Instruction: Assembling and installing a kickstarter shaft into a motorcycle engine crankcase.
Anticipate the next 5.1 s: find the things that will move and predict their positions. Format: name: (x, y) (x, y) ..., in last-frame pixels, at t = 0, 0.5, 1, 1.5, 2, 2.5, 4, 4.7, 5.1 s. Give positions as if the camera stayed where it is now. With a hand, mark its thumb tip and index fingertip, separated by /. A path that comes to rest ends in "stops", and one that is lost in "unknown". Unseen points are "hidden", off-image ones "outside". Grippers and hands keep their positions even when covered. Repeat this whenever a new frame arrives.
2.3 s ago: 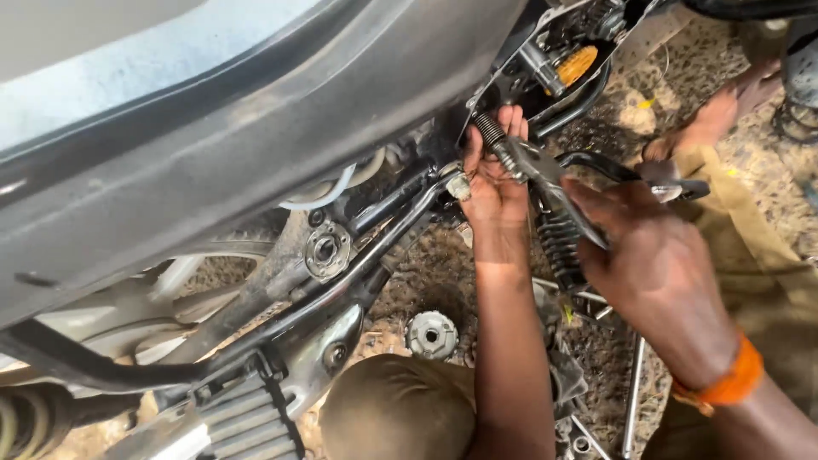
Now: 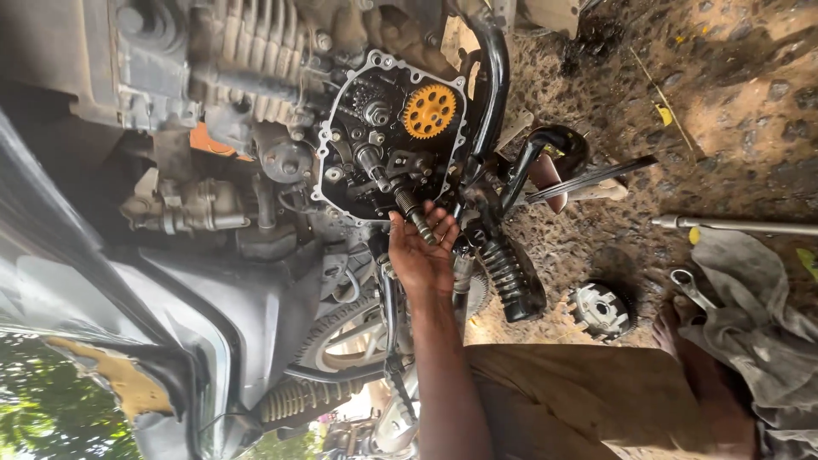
steel kickstarter shaft with gear: (410, 208) (397, 215) (357, 223) (354, 225) (348, 226) (358, 225) (373, 222) (373, 222) (371, 243)
coiled return spring: (408, 203) (393, 212) (357, 224) (354, 225) (357, 225) (360, 226) (373, 222) stops
left hand: (392, 215)/(429, 206) (380, 238)/(393, 219) (353, 221)/(350, 212) (371, 221)/(362, 210) (366, 226)/(357, 212) (367, 225)/(364, 213) (379, 211)/(392, 194) (378, 216)/(387, 205) (377, 251)/(379, 245)

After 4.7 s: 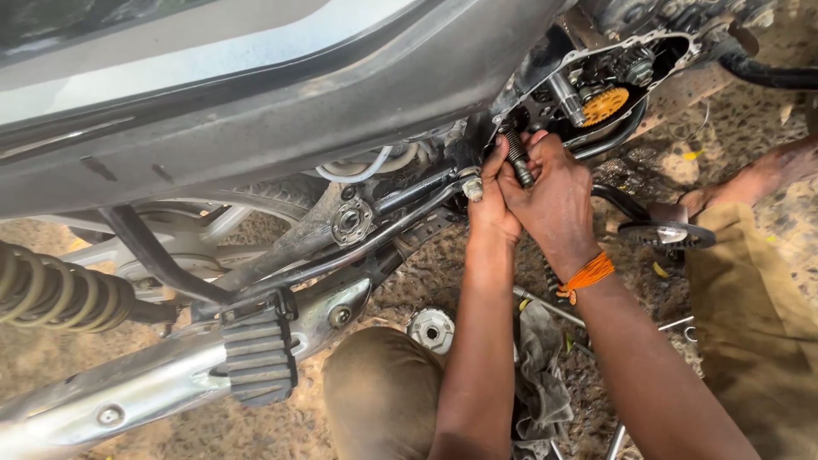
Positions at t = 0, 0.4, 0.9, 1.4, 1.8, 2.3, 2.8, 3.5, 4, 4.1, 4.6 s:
steel kickstarter shaft with gear: (514, 147) (495, 163) (518, 154) (519, 147) (527, 162) (526, 162) (553, 241) (648, 434) outside outside (629, 451)
coiled return spring: (514, 147) (516, 150) (518, 154) (519, 147) (527, 163) (526, 162) (552, 235) (652, 429) outside outside (629, 453)
left hand: (501, 144)/(521, 144) (490, 175)/(489, 171) (489, 175)/(497, 178) (490, 160)/(482, 151) (491, 163)/(486, 159) (499, 163)/(513, 172) (532, 204)/(552, 205) (582, 365)/(629, 369) (595, 427)/(678, 454) (592, 427)/(680, 456) (549, 397)/(622, 425)
right hand: (507, 168)/(531, 154) (504, 173)/(495, 145) (511, 172)/(529, 139) (518, 169)/(538, 166) (523, 196)/(546, 202) (524, 194)/(547, 189) (558, 306)/(593, 289) outside outside outside outside

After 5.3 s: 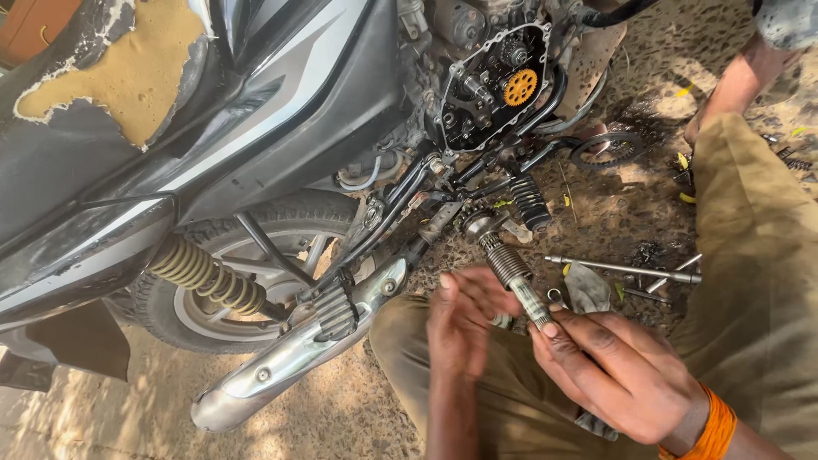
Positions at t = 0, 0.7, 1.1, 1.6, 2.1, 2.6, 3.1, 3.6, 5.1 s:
steel kickstarter shaft with gear: (507, 264) (525, 309) (526, 311) (533, 304) (514, 306) (513, 306) (509, 294) (494, 293) (491, 291)
coiled return spring: (507, 264) (525, 309) (528, 312) (536, 305) (516, 307) (513, 306) (510, 294) (499, 297) (525, 322)
left hand: (448, 282)/(485, 271) (504, 280)/(512, 276) (515, 314)/(517, 275) (521, 319)/(519, 292) (490, 295)/(489, 266) (490, 291)/(481, 262) (487, 264)/(493, 240) (465, 275)/(478, 233) (466, 271)/(465, 241)
right hand: (549, 342)/(549, 325) (598, 374)/(569, 351) (614, 348)/(585, 332) (600, 326)/(603, 318) (569, 347)/(579, 344) (562, 347)/(568, 343) (542, 344)/(548, 347) (522, 349)/(527, 347) (526, 334)/(532, 319)

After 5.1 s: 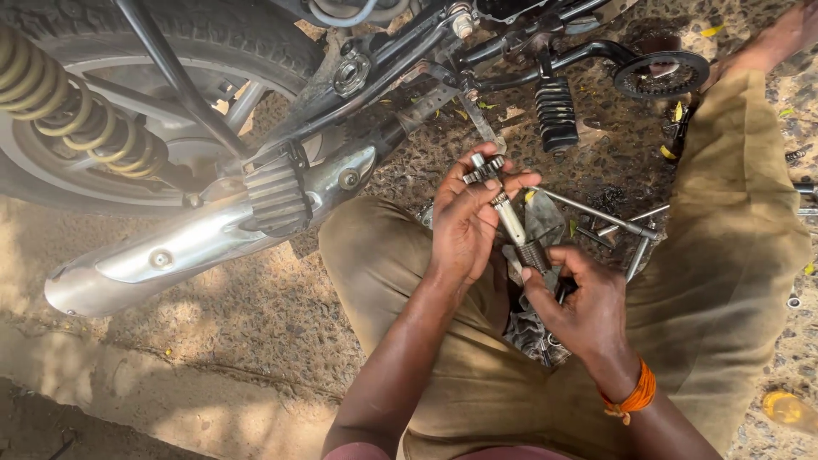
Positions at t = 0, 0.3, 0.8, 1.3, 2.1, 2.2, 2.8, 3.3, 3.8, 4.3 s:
steel kickstarter shaft with gear: (507, 215) (485, 202) (496, 219) (508, 218) (526, 217) (528, 217) (530, 211) (531, 218) (531, 217) (524, 198)
coiled return spring: (533, 257) (556, 264) (555, 231) hidden hidden hidden hidden hidden hidden hidden
left hand: (490, 185)/(493, 146) (458, 167)/(458, 139) (469, 180)/(481, 159) (481, 183)/(513, 158) (512, 194)/(536, 169) (515, 191)/(535, 163) (528, 201)/(525, 166) (531, 203)/(543, 161) (521, 174)/(537, 165) (511, 168)/(530, 159)
right hand: (531, 271)/(542, 255) (556, 281)/(570, 263) (550, 241)/(559, 223) (537, 246)/(543, 233) (558, 209)/(508, 234) (557, 207)/(511, 234) (540, 205)/(516, 223) (543, 214)/(520, 244) (560, 206)/(521, 198) (520, 197)/(538, 167)

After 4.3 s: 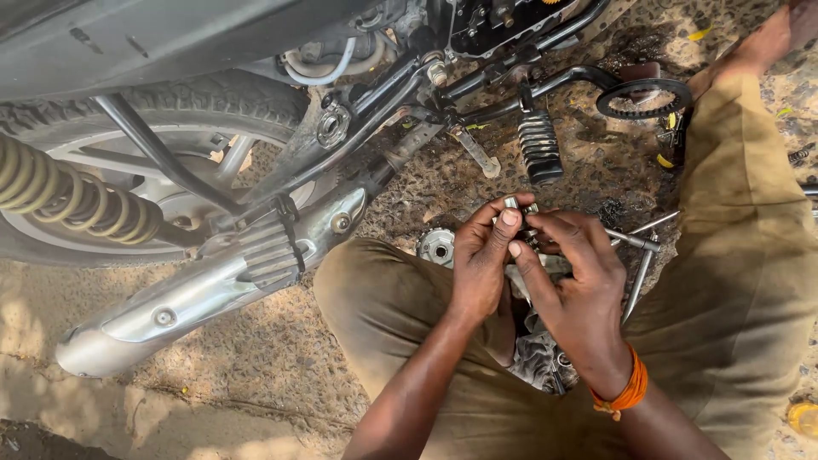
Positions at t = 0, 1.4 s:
steel kickstarter shaft with gear: (524, 243) (511, 275)
left hand: (508, 212)/(528, 198) (489, 205)/(546, 207)
right hand: (519, 245)/(536, 215) (562, 244)/(549, 239)

